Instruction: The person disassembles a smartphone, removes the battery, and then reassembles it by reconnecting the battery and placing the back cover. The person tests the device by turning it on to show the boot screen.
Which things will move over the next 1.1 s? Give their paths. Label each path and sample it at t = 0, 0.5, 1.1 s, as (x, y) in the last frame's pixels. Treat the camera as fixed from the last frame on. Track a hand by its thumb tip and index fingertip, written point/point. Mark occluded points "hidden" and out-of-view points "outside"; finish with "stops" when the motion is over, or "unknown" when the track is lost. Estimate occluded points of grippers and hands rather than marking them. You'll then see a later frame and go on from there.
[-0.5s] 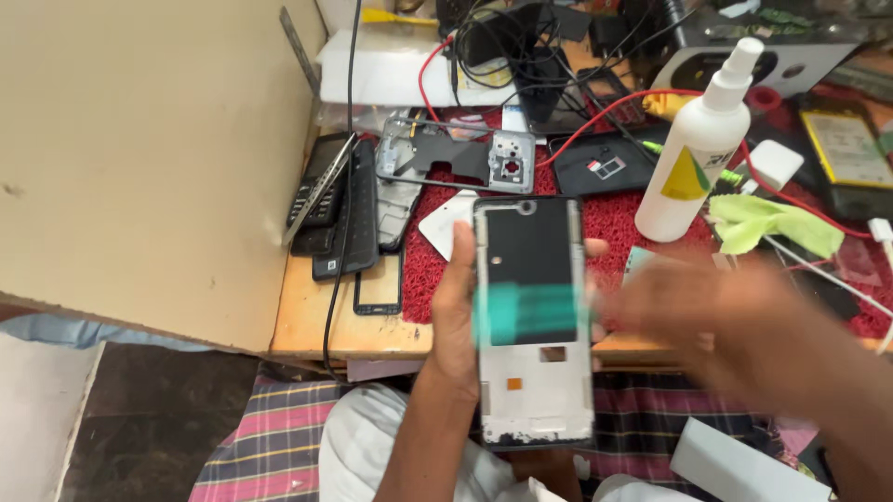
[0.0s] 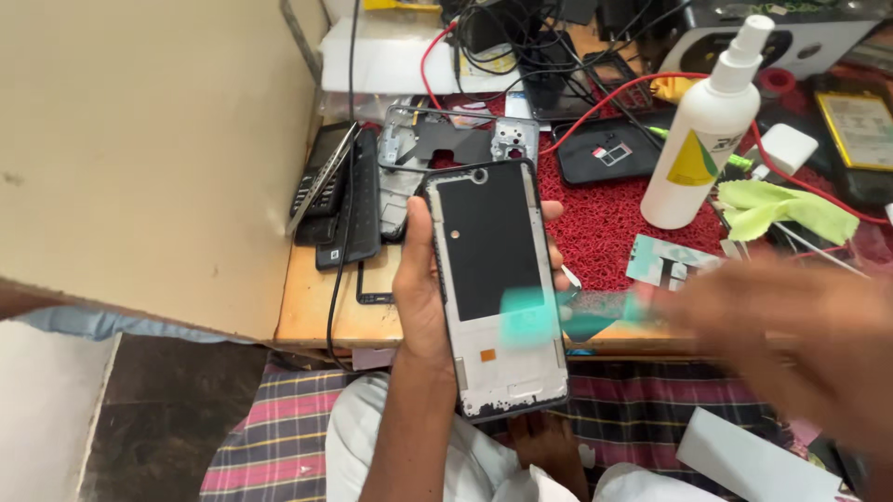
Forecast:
black and silver smartphone frame: (494, 287) (481, 278) (522, 306)
teal cleaning brush: (628, 307) (617, 385) (645, 237)
left hand: (406, 200)/(547, 206) (380, 199)/(527, 182) (415, 235)/(551, 210)
right hand: (683, 348)/(625, 305) (689, 410)/(635, 365) (672, 286)/(671, 226)

